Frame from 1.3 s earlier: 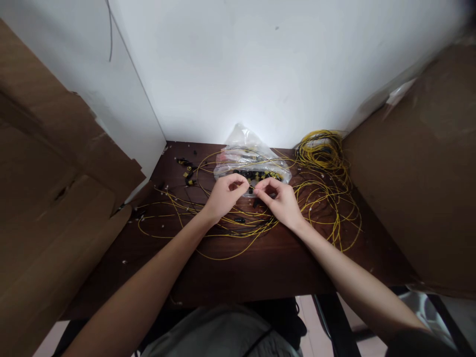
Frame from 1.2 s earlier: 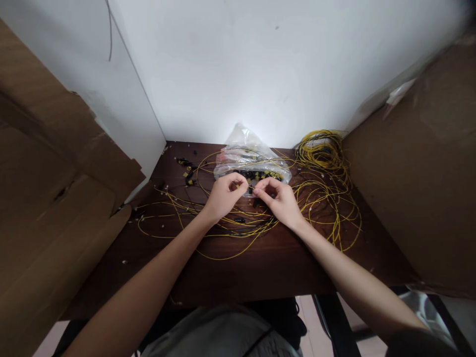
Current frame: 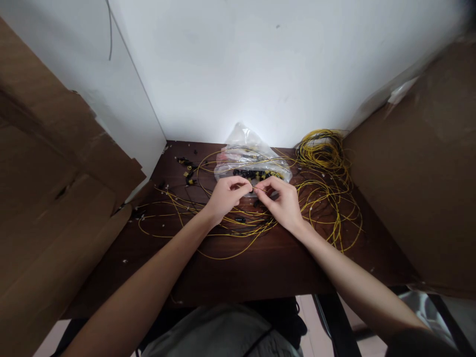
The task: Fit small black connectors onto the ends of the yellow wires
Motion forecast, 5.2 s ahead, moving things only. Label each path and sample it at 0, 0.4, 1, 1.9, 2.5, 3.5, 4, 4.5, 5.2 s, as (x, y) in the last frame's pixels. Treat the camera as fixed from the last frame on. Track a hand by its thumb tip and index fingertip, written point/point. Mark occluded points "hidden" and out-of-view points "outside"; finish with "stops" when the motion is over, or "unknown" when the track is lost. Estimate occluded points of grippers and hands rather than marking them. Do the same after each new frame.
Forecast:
small black connector: hidden hidden hidden hidden hidden (235, 186) (244, 187) (250, 190) (251, 192)
left hand: (254, 187)/(253, 192) (254, 188)/(254, 192) (252, 188)/(252, 190) (252, 185)/(254, 189) (237, 182)/(242, 181) (236, 188)/(238, 185) (242, 189)/(246, 188) (247, 192)/(251, 192) (250, 194)/(254, 195)

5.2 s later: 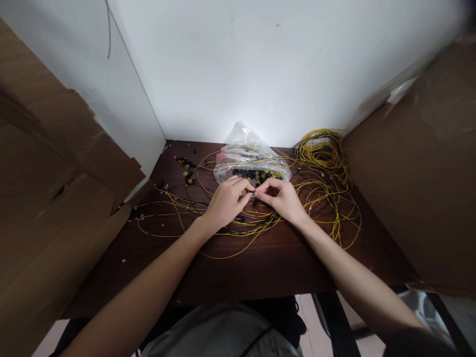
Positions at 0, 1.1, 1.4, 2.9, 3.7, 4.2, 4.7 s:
left hand: (250, 194)/(254, 195) (251, 193)/(256, 191) (250, 191)/(255, 189) (255, 191)/(258, 189) (252, 190)/(255, 186) stops

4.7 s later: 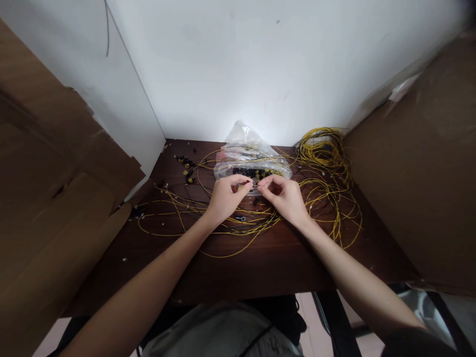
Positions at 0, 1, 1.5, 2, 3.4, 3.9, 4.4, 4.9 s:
left hand: (252, 185)/(253, 183) (253, 187)/(257, 184) (248, 178)/(244, 172) (253, 187)/(255, 188) (257, 191)/(256, 195) (256, 190)/(257, 192) (257, 189)/(258, 196) (256, 188)/(256, 198)
right hand: (260, 188)/(258, 187) (255, 191)/(257, 195) (259, 182)/(254, 185) (256, 185)/(253, 181) (264, 176)/(262, 181) (258, 185)/(259, 187) (260, 182)/(259, 181) (263, 180)/(264, 181)

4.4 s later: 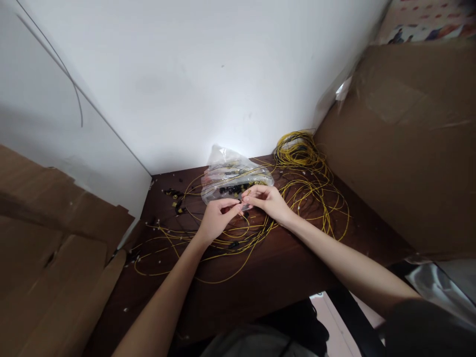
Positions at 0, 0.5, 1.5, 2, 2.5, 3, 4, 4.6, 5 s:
left hand: (243, 206)/(246, 212) (242, 205)/(244, 214) (243, 205)/(245, 215) (242, 205)/(246, 215) (246, 208)/(246, 203) (246, 210)/(247, 216) (242, 207)/(246, 200) (243, 205)/(245, 214) (241, 209)/(242, 219)
right hand: (243, 200)/(243, 198) (245, 198)/(248, 197) (244, 199)/(244, 198) (245, 197)/(246, 195) (247, 193)/(247, 193) (249, 191)/(250, 190) (247, 195)/(248, 195) (244, 199)/(245, 198) (243, 201)/(245, 199)

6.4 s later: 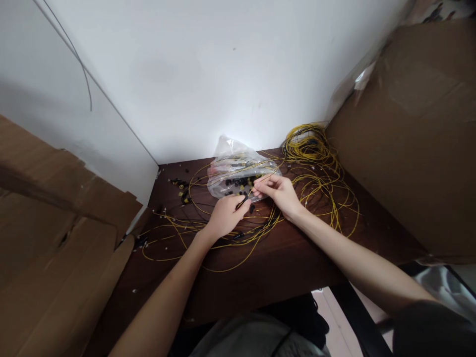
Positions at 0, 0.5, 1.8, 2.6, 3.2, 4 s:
left hand: (250, 202)/(242, 216) (251, 201)/(247, 209) (247, 200)/(244, 201) stops

